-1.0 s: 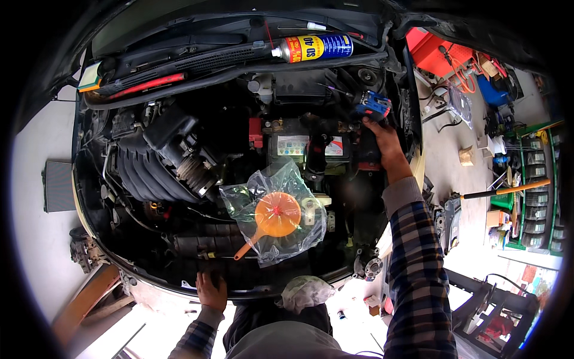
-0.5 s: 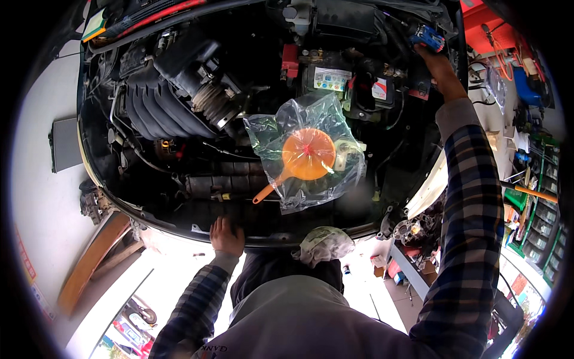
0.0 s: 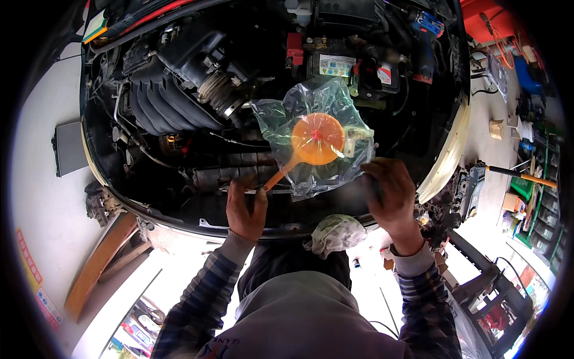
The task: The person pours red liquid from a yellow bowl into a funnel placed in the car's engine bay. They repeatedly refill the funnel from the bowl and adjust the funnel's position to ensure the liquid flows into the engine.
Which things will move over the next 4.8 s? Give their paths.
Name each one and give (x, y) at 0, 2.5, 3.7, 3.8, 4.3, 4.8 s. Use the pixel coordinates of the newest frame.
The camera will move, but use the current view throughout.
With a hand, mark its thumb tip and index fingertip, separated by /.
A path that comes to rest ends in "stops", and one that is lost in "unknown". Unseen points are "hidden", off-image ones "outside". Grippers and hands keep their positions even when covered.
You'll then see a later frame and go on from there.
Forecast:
yellow plastic bowl: hidden (383, 200) (402, 238) (413, 261) (415, 304) (402, 264)
orange funnel with handle: (317, 139) (285, 111) (273, 111) (283, 110) (309, 123) (324, 131)
clear plastic bag: (315, 137) (282, 107) (263, 108) (272, 110) (309, 127) (325, 137)
left hand: (261, 192)/(254, 179) (252, 107)/(257, 97) (242, 107)/(243, 100) (249, 109)/(254, 104) (290, 116)/(293, 109) (301, 125)/(304, 122)
right hand: (373, 168)/(371, 159) (356, 250)/(356, 248) (381, 262)/(382, 257) (389, 285)/(390, 278) (369, 333)/(379, 325) (373, 329)/(386, 310)

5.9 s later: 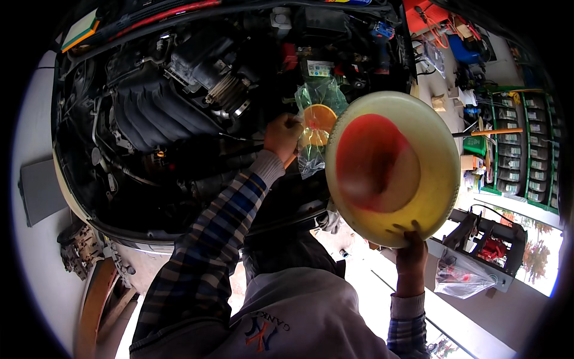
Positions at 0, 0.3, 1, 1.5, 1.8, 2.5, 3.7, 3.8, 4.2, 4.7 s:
yellow plastic bowl: (393, 170) (390, 168) (397, 165) (397, 166) (399, 166) (398, 166) (403, 164) (401, 164) (402, 168) (408, 186)
left hand: (301, 126)/(302, 124) (300, 127)/(300, 125) (304, 131)/(305, 128) (304, 131)/(305, 130) (305, 131)/(305, 130) (304, 132)/(304, 130) (305, 132)/(305, 129) (305, 131)/(305, 129) (301, 130)/(300, 125) (281, 173)/(281, 166)
right hand: (400, 236)/(405, 228) (400, 232)/(403, 223) (417, 227)/(416, 218) (420, 226)/(420, 216) (421, 226)/(422, 216) (424, 226)/(425, 216) (428, 228)/(429, 215) (427, 228)/(429, 215) (418, 238)/(420, 225) (417, 252)/(420, 237)

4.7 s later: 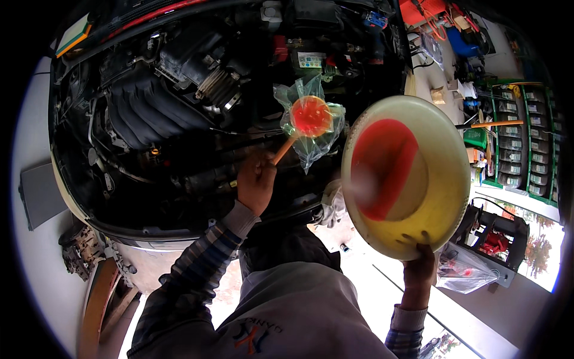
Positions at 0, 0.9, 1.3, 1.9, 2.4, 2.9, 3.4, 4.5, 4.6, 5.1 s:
yellow plastic bowl: (405, 178) (410, 217) (416, 221) (417, 235) (410, 254) (393, 251) (401, 239) (412, 210) (406, 204) (397, 182)
left hand: (273, 165)/(273, 159) (335, 258)/(341, 241) (357, 283)/(374, 245) (328, 268)/(332, 245) (347, 278)/(348, 264) (300, 263)/(298, 249) (375, 264)/(366, 248) (381, 252)/(380, 233) (375, 246)/(375, 226) (366, 225)/(366, 214)
right hand: (416, 247)/(419, 231) (416, 268)/(415, 256) (421, 266)/(420, 251) (408, 280)/(408, 268) (396, 297)/(395, 288) (379, 292)/(379, 282) (387, 278)/(386, 266) (465, 225)/(456, 213) (465, 211)/(455, 201) (455, 167)/(447, 170)

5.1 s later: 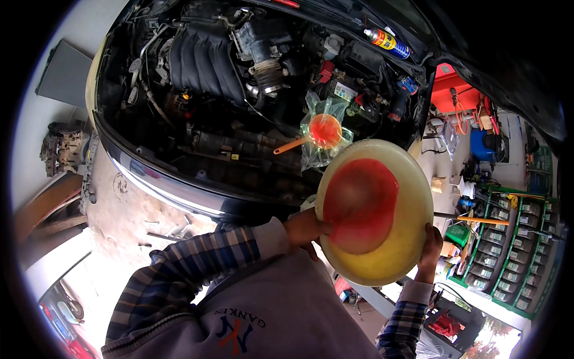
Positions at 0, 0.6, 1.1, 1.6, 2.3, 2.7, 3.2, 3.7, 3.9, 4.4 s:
yellow plastic bowl: (375, 213) (371, 202) (373, 197) (374, 194) (375, 189) (375, 189) (376, 188) (375, 191) (375, 192) (377, 196)
left hand: (336, 230)/(338, 226) (328, 213)/(331, 217) (329, 204)/(332, 213) (329, 201)/(331, 210) (329, 196)/(330, 206) (328, 197)/(331, 205) (327, 196)/(332, 203) (327, 199)/(332, 207) (331, 202)/(333, 211) (337, 212)/(338, 198)
right hand: (431, 223)/(422, 225) (430, 209)/(424, 212) (433, 204)/(428, 206) (434, 199)/(429, 202) (436, 194)/(431, 198) (439, 191)/(433, 197) (437, 193)/(436, 198) (439, 194)/(435, 199) (437, 199)/(432, 204) (433, 207)/(431, 210)

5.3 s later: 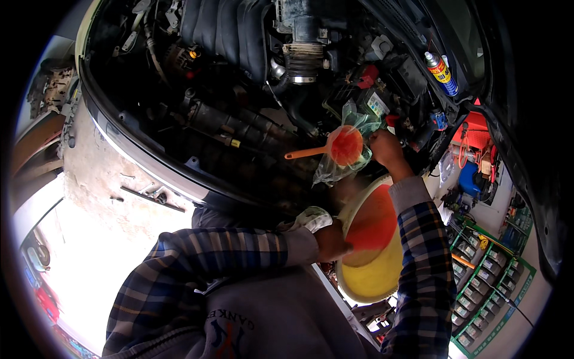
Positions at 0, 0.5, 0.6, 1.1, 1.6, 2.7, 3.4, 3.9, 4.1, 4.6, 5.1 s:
orange funnel with handle: (344, 145) (343, 144) (343, 145) (344, 146) (344, 143) (344, 143) (331, 137) (336, 140) (339, 142) (337, 140) (346, 145)
clear plastic bag: (346, 143) (344, 142) (344, 142) (344, 146) (345, 144) (345, 144) (325, 145) (326, 146) (328, 147) (325, 143) (331, 147)
left hand: (344, 245)/(345, 239) (343, 245)/(344, 241) (342, 245)/(344, 239) (346, 247)/(347, 240) (347, 246)/(349, 237) (364, 216)/(357, 210) (359, 127)/(361, 122) (359, 128)/(365, 124) (355, 128)/(369, 124) (354, 122)/(357, 118) (361, 127)/(375, 126)
right hand: (367, 139)/(371, 141) (367, 136)/(367, 140) (367, 136)/(368, 138) (362, 138)/(362, 137) (408, 157)/(406, 144) (372, 291)/(374, 274) (375, 298)/(376, 282) (375, 293)/(376, 276) stops

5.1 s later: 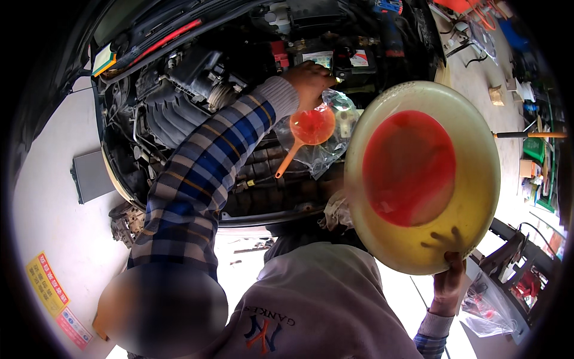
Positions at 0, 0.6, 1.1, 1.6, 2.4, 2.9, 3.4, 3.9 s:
yellow plastic bowl: (422, 178) (411, 177) (407, 171) (399, 173) (392, 172) (388, 172) (392, 175) (405, 188)
clear plastic bag: (317, 131) (312, 119) stops
left hand: (318, 94)/(331, 80) (345, 205)/(348, 185) (346, 210)/(342, 177) (339, 208)/(342, 178) (336, 207)/(340, 182) (331, 208)/(335, 179) (331, 211)/(333, 179) (347, 220)/(344, 191)
right hand: (453, 253)/(453, 229) (450, 250)/(452, 224) (450, 252)/(454, 223) (446, 248)/(449, 225) (443, 247)/(444, 227) (443, 247)/(445, 225) (447, 252)/(446, 226) (441, 264)/(443, 236)

